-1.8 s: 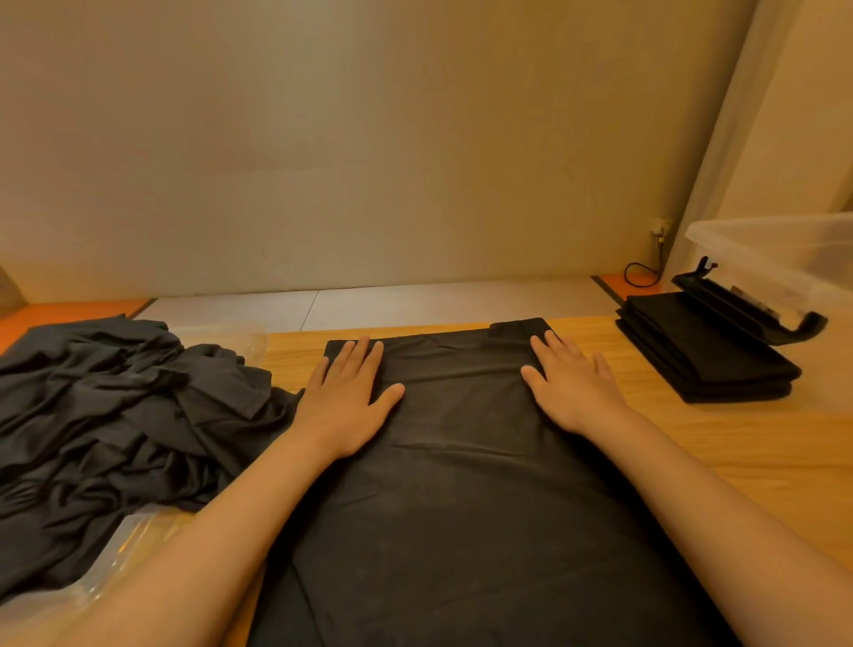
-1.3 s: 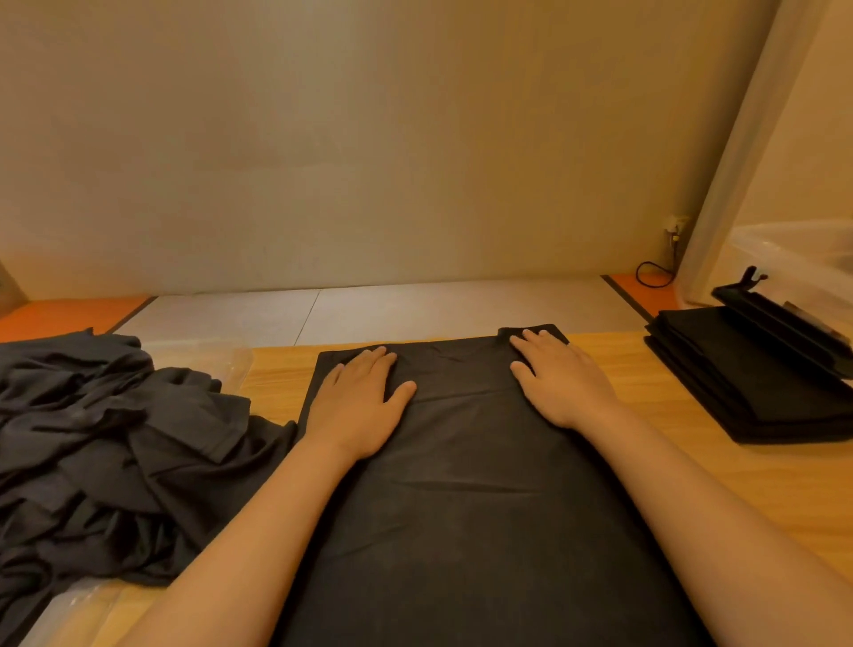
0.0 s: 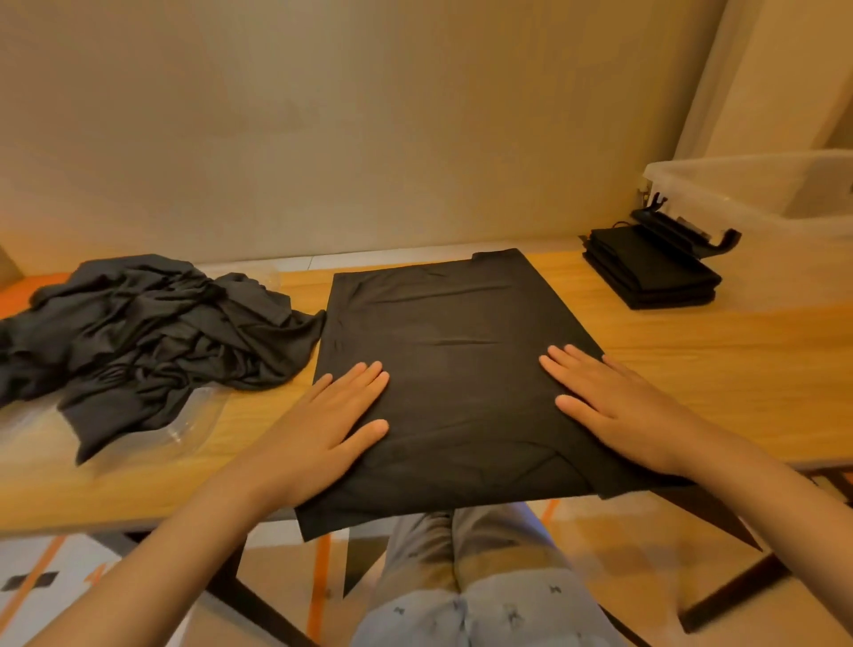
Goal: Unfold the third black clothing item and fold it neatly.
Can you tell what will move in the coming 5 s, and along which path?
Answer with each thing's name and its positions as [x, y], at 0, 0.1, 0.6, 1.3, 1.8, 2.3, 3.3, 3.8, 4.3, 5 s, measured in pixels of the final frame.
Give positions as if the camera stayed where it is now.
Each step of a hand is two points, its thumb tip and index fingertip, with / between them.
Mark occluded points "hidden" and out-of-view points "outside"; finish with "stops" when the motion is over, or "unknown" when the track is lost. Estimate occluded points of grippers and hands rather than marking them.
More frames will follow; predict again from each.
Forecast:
black T-shirt: [446, 374] [449, 377] [456, 382] [465, 388] [462, 388] [466, 380] [446, 331] [442, 328] [444, 325] [446, 321]
left hand: [386, 427]/[395, 359] [380, 467]/[391, 382] [346, 511]/[363, 425] [342, 515]/[379, 449] [337, 498]/[367, 432] [317, 467]/[363, 460] [343, 277]/[333, 297] [333, 260]/[327, 251] [413, 296]/[388, 284] [430, 299]/[418, 258]
right hand: [550, 394]/[532, 346] [576, 423]/[555, 363] [634, 494]/[603, 391] [643, 552]/[601, 429] [663, 491]/[605, 412] [665, 434]/[631, 425] [517, 257]/[523, 253] [513, 252]/[507, 239] [466, 294]/[461, 270] [412, 310]/[410, 285]

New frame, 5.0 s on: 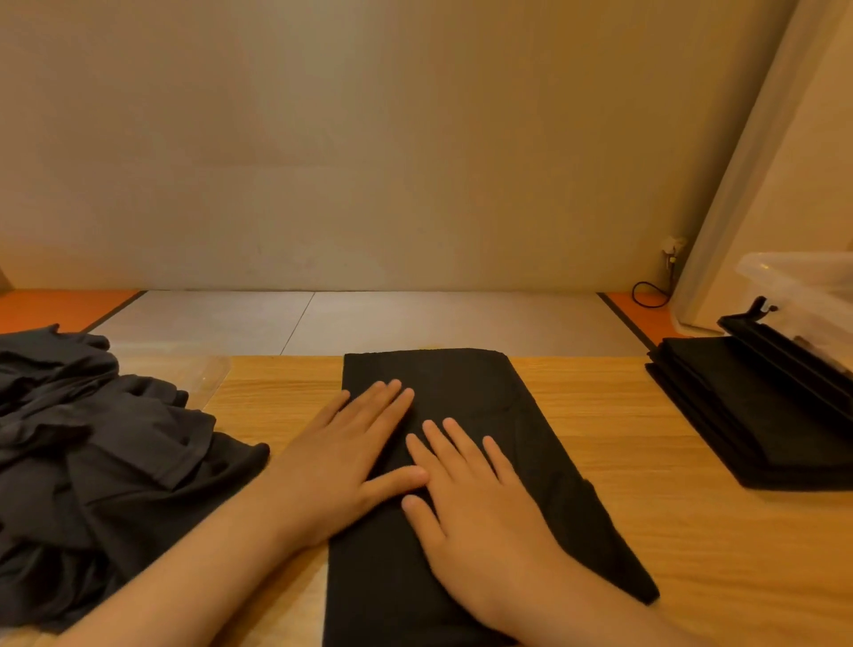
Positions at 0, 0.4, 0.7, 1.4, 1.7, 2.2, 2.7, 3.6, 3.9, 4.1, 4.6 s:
black T-shirt: [453, 487] [448, 485] [447, 476] [460, 473] [468, 514] [470, 581] [477, 557] stops
left hand: [429, 470]/[418, 374] [423, 456]/[415, 387] [431, 458]/[418, 390] [454, 547]/[438, 454] outside/[449, 520] outside [454, 484]/[450, 407] [425, 416]/[420, 365] [441, 392]/[442, 375] [449, 393]/[444, 358] [421, 385]/[408, 341]
right hand: [399, 482]/[402, 415] [410, 477]/[406, 411] [472, 433]/[475, 382] [450, 530]/[447, 454] outside/[476, 510] outside [446, 485]/[445, 412] [506, 402]/[516, 359] [452, 399]/[441, 366] [453, 397]/[449, 360] [518, 360]/[519, 329]

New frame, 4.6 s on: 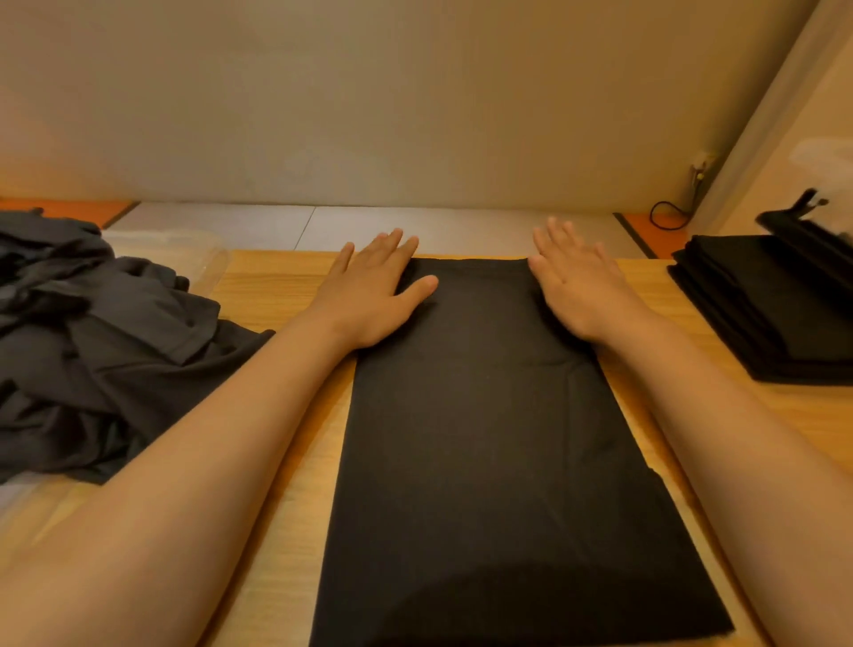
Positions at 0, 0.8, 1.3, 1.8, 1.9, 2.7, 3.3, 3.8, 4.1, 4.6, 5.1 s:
black T-shirt: [486, 434] [489, 461] [493, 578] [492, 401] [483, 391] [486, 377] [481, 373] [481, 373] [481, 373] [481, 373] [469, 356]
left hand: [430, 277]/[415, 233] outside/[423, 624] outside [391, 306]/[396, 315] [392, 305]/[396, 311] [383, 293]/[395, 285] [385, 266]/[401, 251] [451, 339]/[447, 278] [420, 323]/[408, 273] [465, 350]/[453, 273] [422, 334]/[438, 282]
right hand: [533, 254]/[536, 223] outside/[555, 610] outside [556, 312]/[549, 319] [542, 314]/[540, 314] [551, 294]/[543, 293] [557, 260]/[539, 250] [462, 332]/[455, 286] [525, 307]/[528, 271] [462, 339]/[460, 272] [507, 339]/[516, 289]

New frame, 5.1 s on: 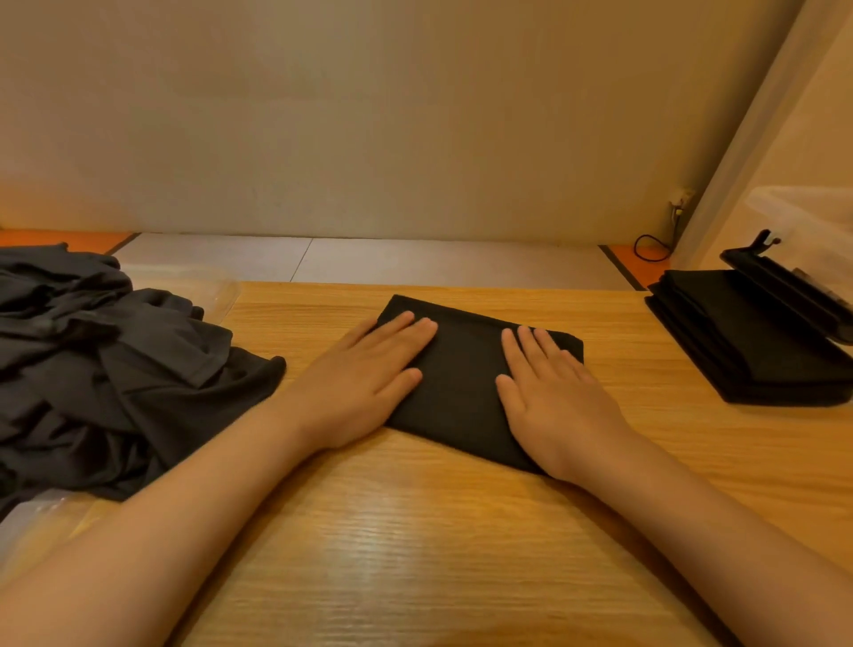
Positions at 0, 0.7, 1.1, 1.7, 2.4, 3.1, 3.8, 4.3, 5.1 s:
black T-shirt: [464, 380] [469, 376] [473, 390] [474, 391] [477, 637] [486, 514] [482, 485] [482, 483] [471, 493]
left hand: [421, 360]/[435, 313] [492, 440]/[451, 344] [472, 425]/[452, 333] [456, 459]/[462, 346] outside [414, 429]/[424, 424] [396, 411]/[414, 408] [391, 430]/[411, 434] [465, 461]/[423, 408]
right hand: [499, 365]/[506, 319] [468, 377]/[454, 333] [456, 391]/[438, 341] [488, 400]/[471, 330] outside [521, 432]/[512, 407] [527, 407]/[524, 417] [524, 411]/[522, 408] [487, 444]/[515, 394]

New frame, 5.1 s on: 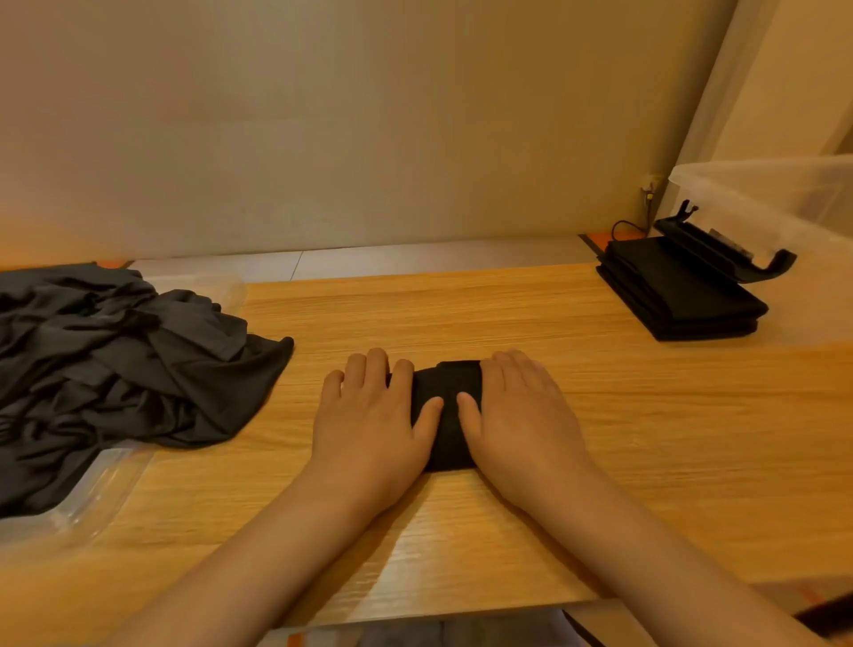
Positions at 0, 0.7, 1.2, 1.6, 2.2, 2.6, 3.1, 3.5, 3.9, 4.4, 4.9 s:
black T-shirt: [449, 415] [465, 433] [473, 517] [482, 588] outside [619, 389] [629, 264] [675, 255] [685, 281] [692, 272] [689, 269]
black storage bin latch: [716, 249] [716, 249] [716, 249] [716, 249] [716, 249] [716, 249] [704, 249] [736, 205] stops
left hand: [443, 390]/[410, 364] [407, 416]/[399, 382] [441, 602]/[416, 545] outside outside [638, 389]/[626, 357] [640, 246]/[627, 240] [672, 229]/[678, 222] [690, 260]/[686, 260] [687, 260]/[690, 256] [685, 256]/[692, 253]
right hand: [460, 380]/[484, 347] [528, 403]/[551, 336] outside/[508, 595] outside/[519, 634] outside [738, 441]/[711, 410] [734, 315]/[755, 286] [776, 228]/[795, 209] [772, 231]/[791, 211] [776, 231]/[795, 208] [778, 228]/[793, 208]

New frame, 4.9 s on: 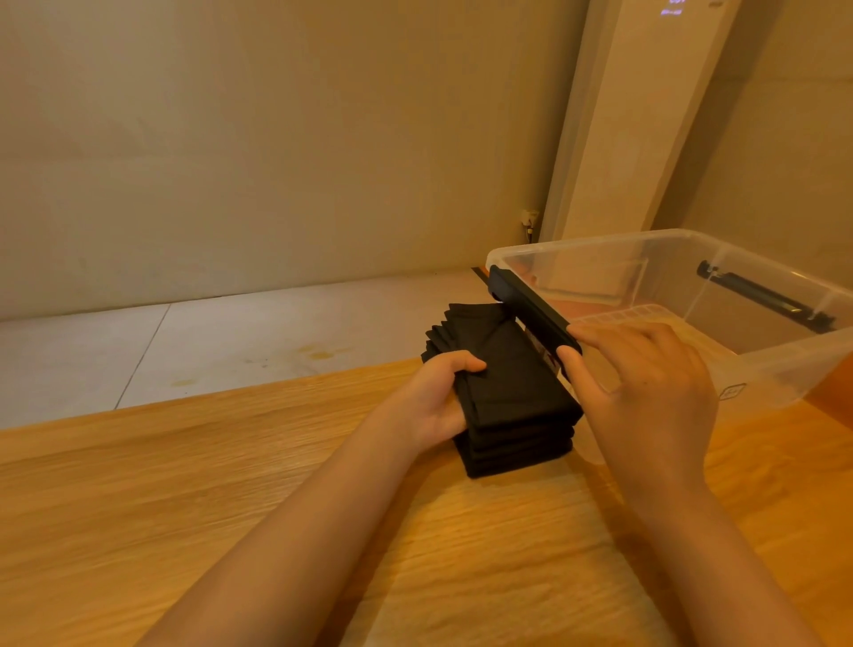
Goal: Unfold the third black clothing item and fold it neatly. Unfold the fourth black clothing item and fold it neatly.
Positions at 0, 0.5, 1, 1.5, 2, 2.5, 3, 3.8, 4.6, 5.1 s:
black T-shirt: [509, 370] [505, 374] [484, 376] [484, 376] [484, 376] [484, 376] [484, 376] [484, 376] hidden hidden
black storage bin latch: [533, 310] [532, 308] [515, 344] [529, 359] [529, 359] [529, 359] [529, 359] [529, 359] [529, 359] hidden
left hand: [493, 368]/[504, 360] [472, 340]/[438, 297] [472, 388]/[482, 356] [469, 350]/[481, 315] [457, 366]/[458, 326] [271, 474]/[281, 371] outside outside outside unknown
right hand: [566, 351]/[579, 327] [563, 351]/[579, 326] [523, 386]/[520, 387] [437, 470]/[465, 418] [430, 476]/[463, 419] [316, 572]/[320, 477] outside outside outside unknown

